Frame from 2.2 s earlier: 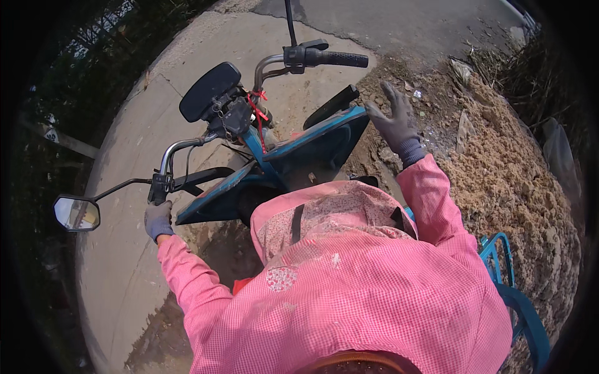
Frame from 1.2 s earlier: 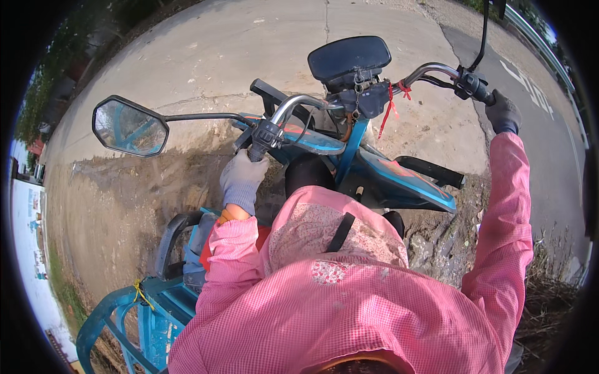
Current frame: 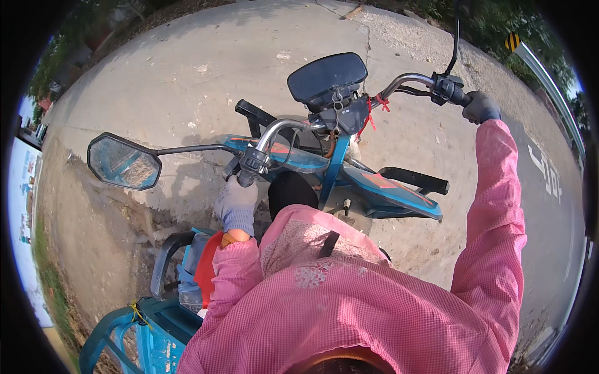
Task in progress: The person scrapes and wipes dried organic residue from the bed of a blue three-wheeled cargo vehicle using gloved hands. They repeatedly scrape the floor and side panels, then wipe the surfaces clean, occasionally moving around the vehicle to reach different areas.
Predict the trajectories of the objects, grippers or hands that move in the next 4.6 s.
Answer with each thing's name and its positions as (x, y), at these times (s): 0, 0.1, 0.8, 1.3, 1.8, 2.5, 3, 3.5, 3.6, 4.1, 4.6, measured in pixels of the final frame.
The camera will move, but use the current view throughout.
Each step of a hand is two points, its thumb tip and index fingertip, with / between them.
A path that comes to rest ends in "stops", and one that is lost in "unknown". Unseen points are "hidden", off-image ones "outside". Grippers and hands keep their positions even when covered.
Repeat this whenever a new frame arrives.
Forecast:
blue three-wheeled cargo vehicle: (332, 178) (333, 175) (297, 194) (256, 323) (282, 341) stops
left hand: (252, 181)/(240, 182) (252, 180)/(240, 179) (239, 177)/(222, 177) (298, 262)/(264, 270) outside (456, 330)/(454, 327) (461, 320)/(463, 319) (444, 354)/(444, 352) (439, 360)/(438, 358) (413, 354)/(411, 351) (370, 363)/(365, 351)
right hand: (471, 112)/(468, 107) (469, 113)/(466, 108) (463, 136)/(469, 132) (451, 118)/(450, 109) (422, 93)/(415, 83) (438, 282)/(427, 286) (422, 338)/(411, 336) (393, 348)/(388, 343) (385, 349)/(380, 347) (378, 369)/(366, 370) (384, 342)/(383, 337)

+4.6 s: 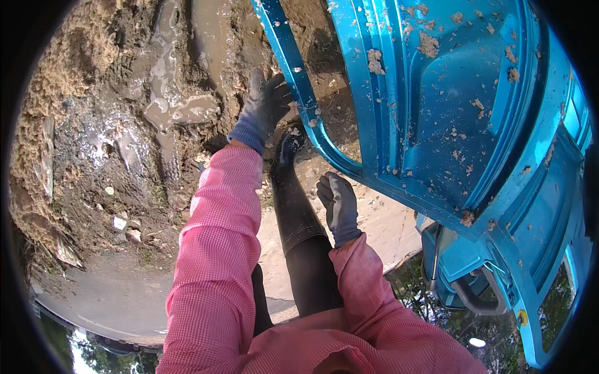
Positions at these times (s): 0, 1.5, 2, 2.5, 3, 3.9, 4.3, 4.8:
right hand: (333, 173)/(327, 167) (380, 353)/(385, 344) outside (417, 346)/(399, 343) (444, 331)/(432, 319) unknown

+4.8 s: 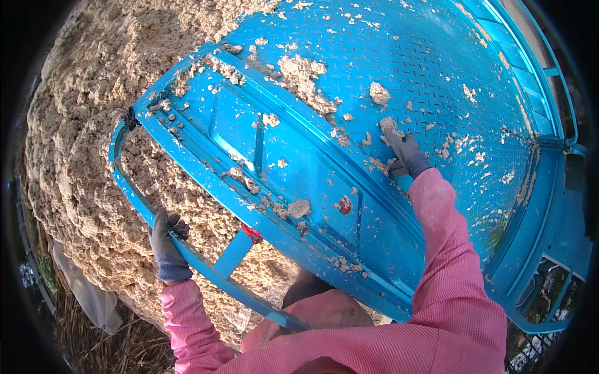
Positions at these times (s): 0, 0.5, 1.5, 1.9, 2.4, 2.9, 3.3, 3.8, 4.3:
blue hinged side panel with rail: (285, 192) (273, 189) (296, 191) (335, 219) (328, 226) (355, 239) (363, 248) (434, 298) (376, 262)
clump of beige residue: (301, 77) (248, 45) (244, 34) hidden hidden hidden hidden hidden hidden
left hand: (160, 210)/(166, 211) (166, 218)/(165, 213) (178, 213)/(185, 210) (231, 250)/(240, 257) (228, 243)/(237, 248) (285, 260)/(291, 263) (331, 294)/(337, 291) (402, 344)/(408, 332) (287, 289)/(302, 293)
right hand: (387, 134)/(405, 134) (264, 43)/(262, 36) (378, 237)/(387, 215) (418, 344)/(405, 347) (413, 344)/(404, 341) (387, 316)/(381, 311) (384, 319)/(381, 319) (458, 362)/(452, 352) (426, 351)/(420, 346)

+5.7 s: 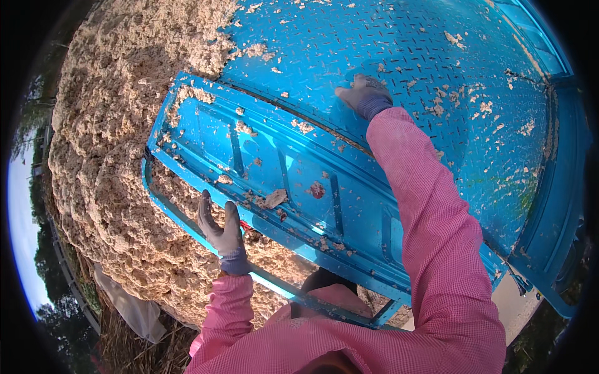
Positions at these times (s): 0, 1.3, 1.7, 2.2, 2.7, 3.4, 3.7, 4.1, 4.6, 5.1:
left hand: (233, 206)/(212, 197) (226, 53)/(209, 48) (222, 86)/(212, 74) (186, 99)/(173, 93) (239, 58)/(222, 50) (201, 156)/(176, 149) (200, 130)/(184, 121) (208, 73)/(199, 76) (210, 73)/(185, 73) (215, 241)/(211, 239)
right hand: (326, 90)/(351, 72) (340, 103)/(358, 93) (338, 101)/(356, 93) (343, 101)/(358, 94) (343, 101)/(358, 95) (341, 97)/(354, 92) (342, 96)/(356, 89) (342, 98)/(360, 95) (339, 97)/(357, 92) (381, 200)/(390, 183)

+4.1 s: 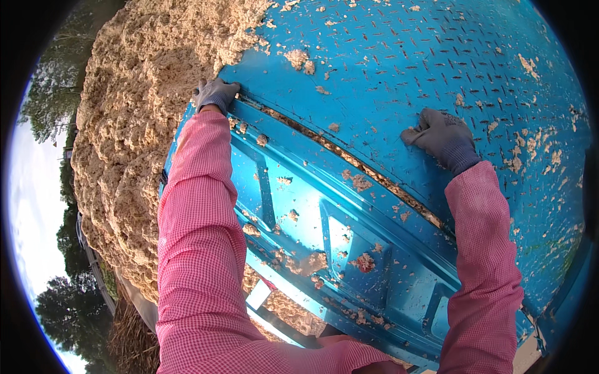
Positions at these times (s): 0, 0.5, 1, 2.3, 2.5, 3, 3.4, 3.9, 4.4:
blue hinged side panel with rail: (314, 229) (314, 229) (332, 243) hidden hidden (557, 311) (556, 318) hidden hidden
left hand: (236, 85)/(227, 87) (237, 86)/(208, 84) (239, 284)/(235, 277) unknown
right hand: (405, 134)/(427, 131) (403, 132)/(423, 126) (437, 278)/(453, 263) unknown

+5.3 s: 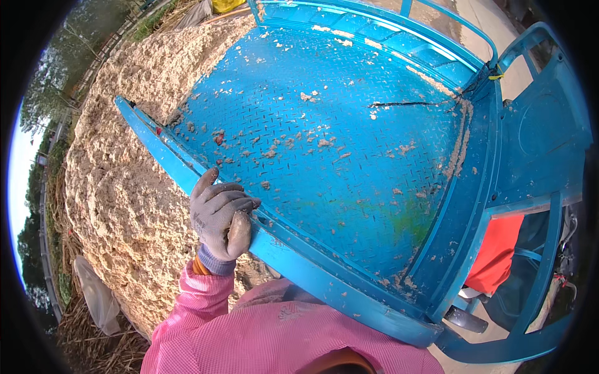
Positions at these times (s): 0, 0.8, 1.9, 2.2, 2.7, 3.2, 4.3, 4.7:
blue three-wheeled cargo vehicle: (393, 178) (385, 158) (310, 284) (297, 269) (333, 262) (360, 276) stops
blue hinged side panel with rail: (257, 234) (302, 200) (359, 101) (323, 60) (301, 63) stops
left hand: (248, 211)/(253, 201) (205, 163)/(204, 164) (114, 59)/(115, 42) (127, 80)/(120, 66) (326, 229)/(277, 219) (348, 236)/(326, 239) (337, 236)/(302, 236) (333, 233)/(309, 236)
right hand: (412, 261)/(414, 262) (399, 267)/(401, 260) (362, 299)/(375, 301) (375, 306)/(387, 292) (406, 307)/(418, 287) (416, 311)/(433, 292) (409, 291)/(412, 290) (409, 288)/(417, 288)

